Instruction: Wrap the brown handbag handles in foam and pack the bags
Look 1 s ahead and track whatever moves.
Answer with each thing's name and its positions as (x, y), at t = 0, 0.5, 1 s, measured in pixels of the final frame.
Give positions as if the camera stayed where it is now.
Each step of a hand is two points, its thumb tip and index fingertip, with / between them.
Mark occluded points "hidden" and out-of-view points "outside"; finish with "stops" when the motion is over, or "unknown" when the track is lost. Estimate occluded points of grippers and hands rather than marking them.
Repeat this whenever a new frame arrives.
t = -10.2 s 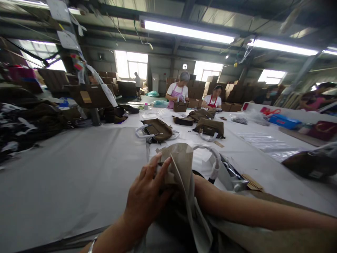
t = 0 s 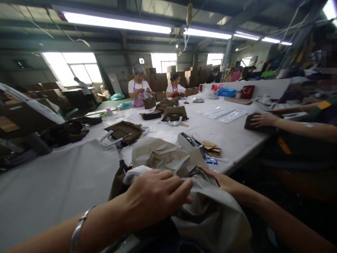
brown handbag with white-wrapped handles: (129, 200) (141, 195) (141, 195)
grey stuffing paper sheet: (190, 190) (202, 191) (201, 185)
left hand: (189, 196)/(190, 180) (179, 174)/(195, 147) (168, 183)/(200, 152)
right hand: (205, 190)/(197, 166) (200, 163)/(193, 148) (224, 182)/(207, 192)

